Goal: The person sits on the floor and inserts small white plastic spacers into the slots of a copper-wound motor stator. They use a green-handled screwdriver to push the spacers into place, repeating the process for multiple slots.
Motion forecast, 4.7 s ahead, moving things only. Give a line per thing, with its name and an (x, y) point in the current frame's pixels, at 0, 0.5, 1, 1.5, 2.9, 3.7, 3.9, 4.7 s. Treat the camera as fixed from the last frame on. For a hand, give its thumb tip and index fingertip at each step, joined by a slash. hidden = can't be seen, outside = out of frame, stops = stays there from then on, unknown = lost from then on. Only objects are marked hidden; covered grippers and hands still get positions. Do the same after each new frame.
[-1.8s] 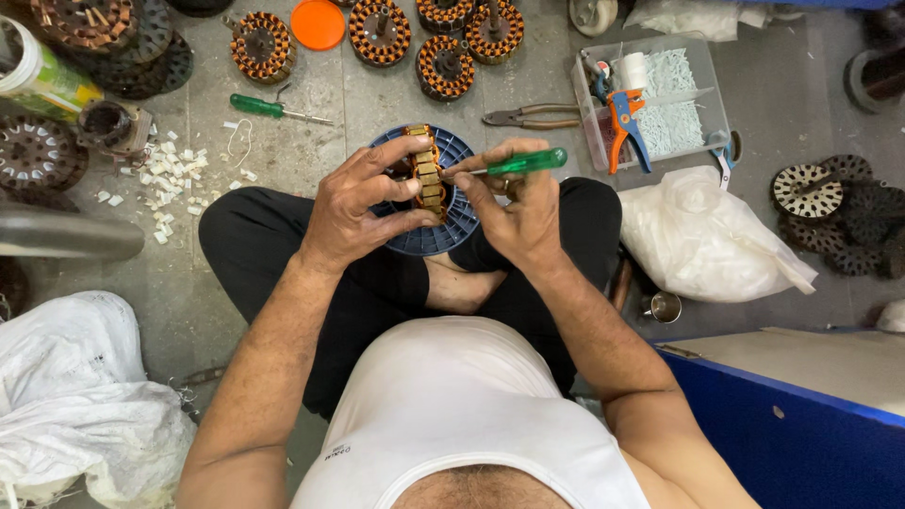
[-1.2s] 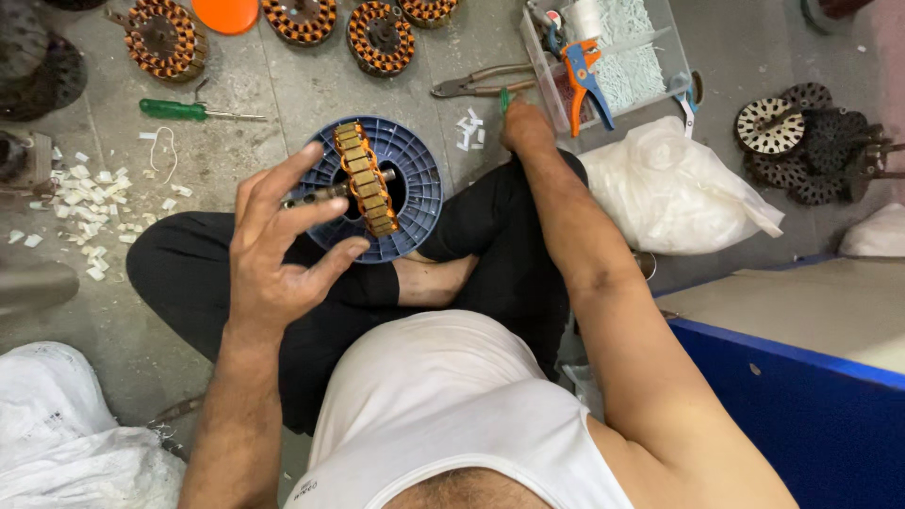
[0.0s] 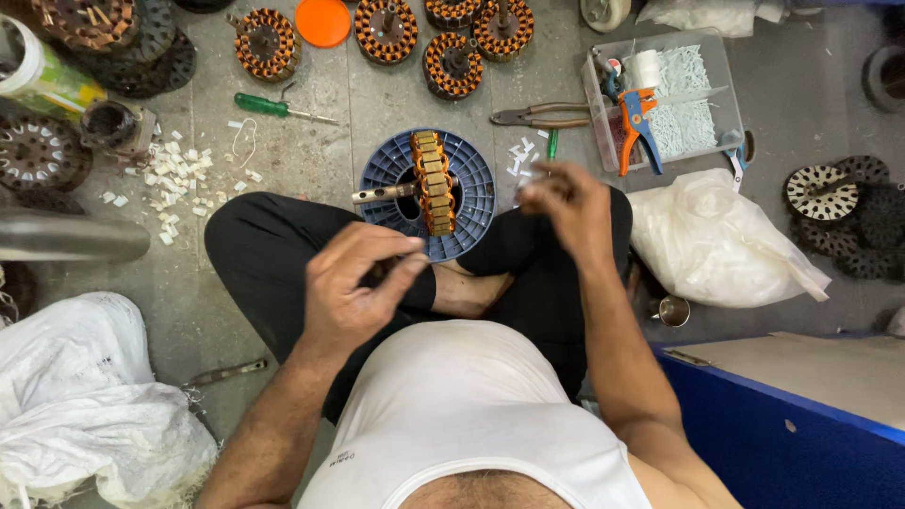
small white plastic spacer: hidden (464, 278) (458, 293) (465, 204) (462, 196) (462, 196) (458, 197) (444, 198)
left hand: (425, 259)/(415, 242) (456, 290)/(452, 278) (453, 300)/(444, 298) (436, 207)/(433, 145) (438, 209)/(448, 160) (439, 210)/(449, 160) (436, 207)/(447, 158) (428, 211)/(438, 161)
right hand: (532, 192)/(534, 171) (481, 281)/(475, 264) (470, 293)/(473, 287) (473, 215)/(476, 196) (473, 207)/(474, 191) (471, 203)/(476, 188) (463, 196)/(465, 188) (458, 198)/(459, 187)

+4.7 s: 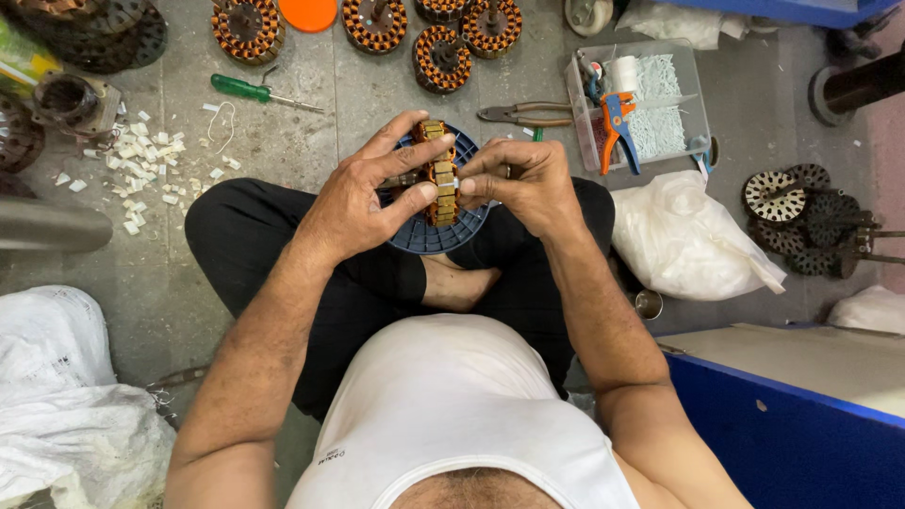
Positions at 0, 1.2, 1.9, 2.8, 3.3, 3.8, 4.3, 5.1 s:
green-handled screwdriver: (539, 134) hidden (535, 126) (561, 185) (532, 214) (545, 188) (535, 189) (453, 182)
left hand: (435, 196)/(447, 145) (425, 192)/(442, 141) (446, 228)/(439, 132) (433, 197)/(441, 140) (436, 199)/(448, 139) (430, 192)/(442, 141) (428, 192)/(440, 142) (453, 225)/(437, 140)
right hand: (464, 184)/(465, 173) (456, 177)/(477, 160) (521, 160)/(532, 142) (513, 194)/(550, 174) (477, 202)/(517, 192) (486, 188)/(526, 170) (482, 189)/(521, 174) (437, 184)/(442, 153)

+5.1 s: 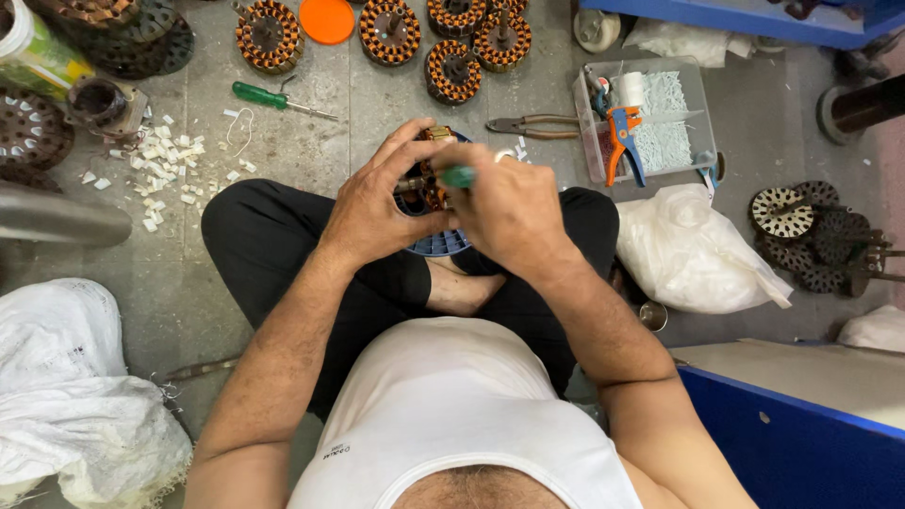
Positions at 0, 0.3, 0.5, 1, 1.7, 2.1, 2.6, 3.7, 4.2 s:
green-handled screwdriver: (455, 180) (417, 176) (529, 151) (503, 170) (528, 150) (522, 160) (549, 139) (527, 296) (525, 288)
left hand: (459, 227)/(445, 144) (457, 221)/(449, 139) (454, 227)/(439, 153) (457, 228)/(429, 189) (457, 234)/(437, 197) (454, 231)/(433, 199) (436, 216)/(406, 171) (479, 280)/(483, 271) (469, 276)/(466, 260)
right hand: (444, 186)/(449, 156) (440, 184)/(433, 157) (486, 163)/(520, 132) (467, 180)/(491, 156) (486, 172)/(519, 138) (480, 175)/(514, 145) (544, 153)/(542, 145) (502, 275)/(503, 268) (486, 281)/(486, 258)

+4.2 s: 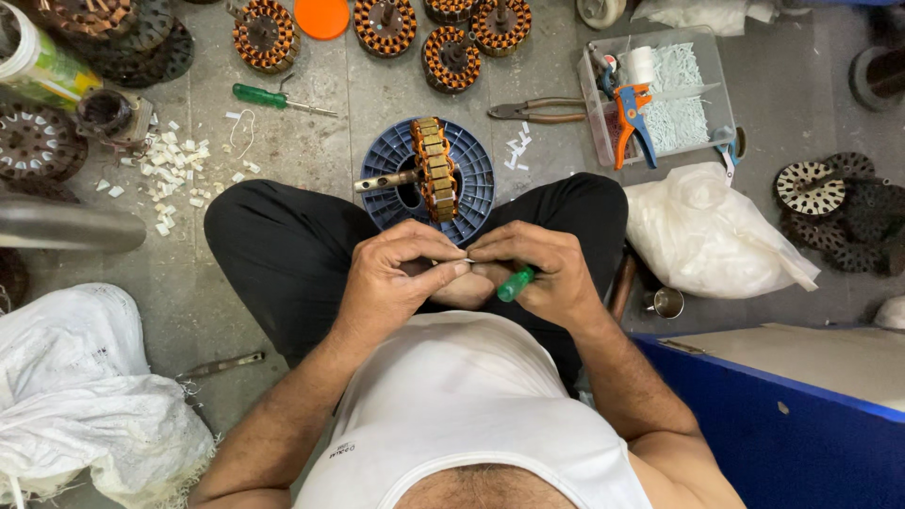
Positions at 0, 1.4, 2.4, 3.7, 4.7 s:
green-handled screwdriver: (520, 279) (504, 210) (492, 220) (488, 156) (489, 184)
small white plastic spacer: (467, 260) (465, 176) (459, 179) (466, 179) hidden
left hand: (463, 267)/(459, 252) (436, 189)/(439, 133) (430, 186)/(438, 135) (441, 183)/(439, 142) (435, 192)/(439, 135)
right hand: (480, 272)/(479, 249) (472, 186)/(476, 169) (463, 190)/(472, 178) (474, 180)/(486, 163) (471, 191)/(466, 169)

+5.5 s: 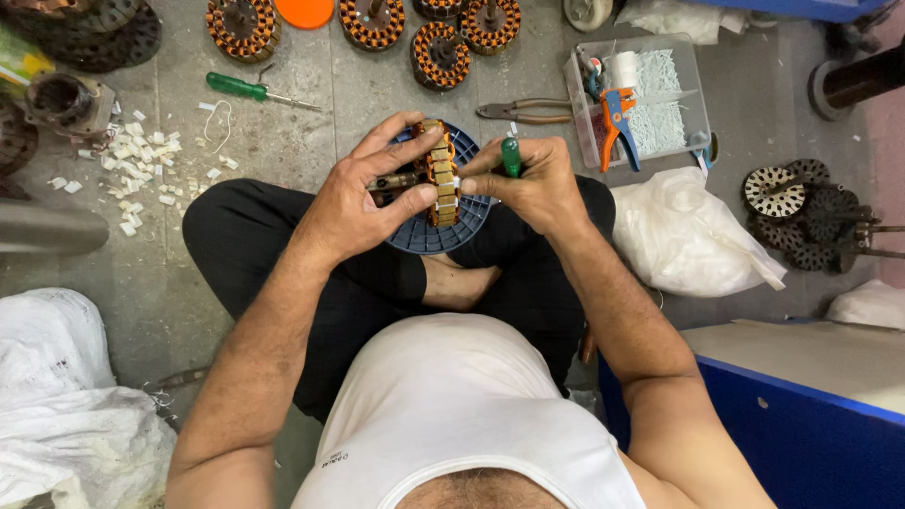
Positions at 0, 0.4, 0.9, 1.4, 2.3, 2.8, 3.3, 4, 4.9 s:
green-handled screwdriver: (512, 161) (500, 162) (492, 133) (544, 166) (507, 235) (498, 250) (443, 234) (527, 214) (493, 257)
left hand: (436, 199)/(437, 138) (434, 199)/(438, 138) (429, 191)/(435, 137) (456, 228)/(434, 120) (442, 237)/(438, 146) (441, 227)/(437, 144) (444, 219)/(439, 147) (433, 204)/(440, 143) (436, 199)/(441, 140)
right hand: (464, 189)/(466, 171) (459, 188)/(464, 172) (455, 183)/(463, 164) (513, 171)/(502, 151) (477, 229)/(500, 218) (460, 233)/(485, 230) (460, 222)/(432, 203) (494, 214)/(520, 198) (464, 226)/(490, 227)

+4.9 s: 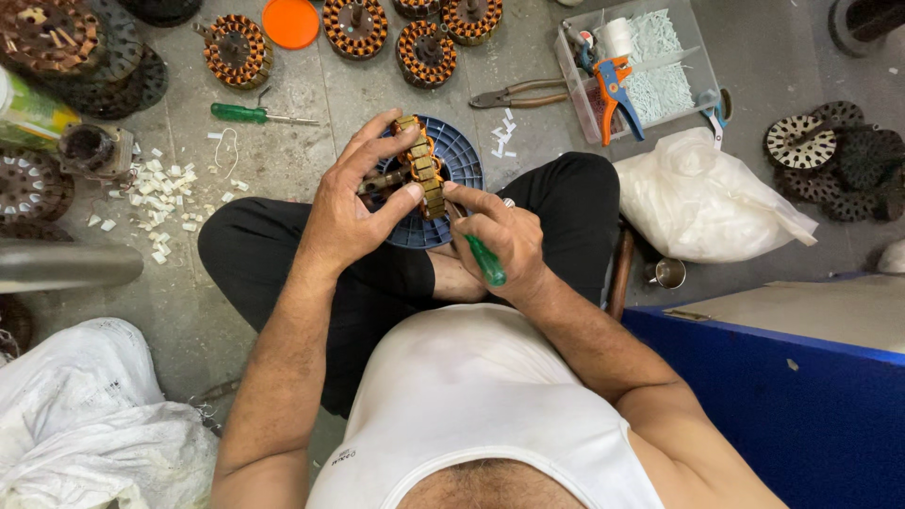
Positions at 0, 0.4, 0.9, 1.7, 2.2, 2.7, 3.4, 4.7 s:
green-handled screwdriver: (477, 246) (503, 198) (511, 193) (501, 204) (459, 188) (374, 211) (477, 176) (574, 124)
left hand: (416, 194)/(413, 135) (415, 193)/(411, 139) (412, 195)/(410, 139) (409, 196)/(407, 142) (436, 219)/(407, 140) (416, 212)/(402, 135) (434, 219)/(397, 193) (432, 220)/(408, 181)
right hand: (447, 218)/(467, 216) (462, 191)/(498, 178) (470, 193)/(510, 177) (459, 196)/(483, 190) (423, 185)/(445, 163) (398, 206)/(388, 186) (447, 180)/(462, 161) (531, 131)/(562, 112)

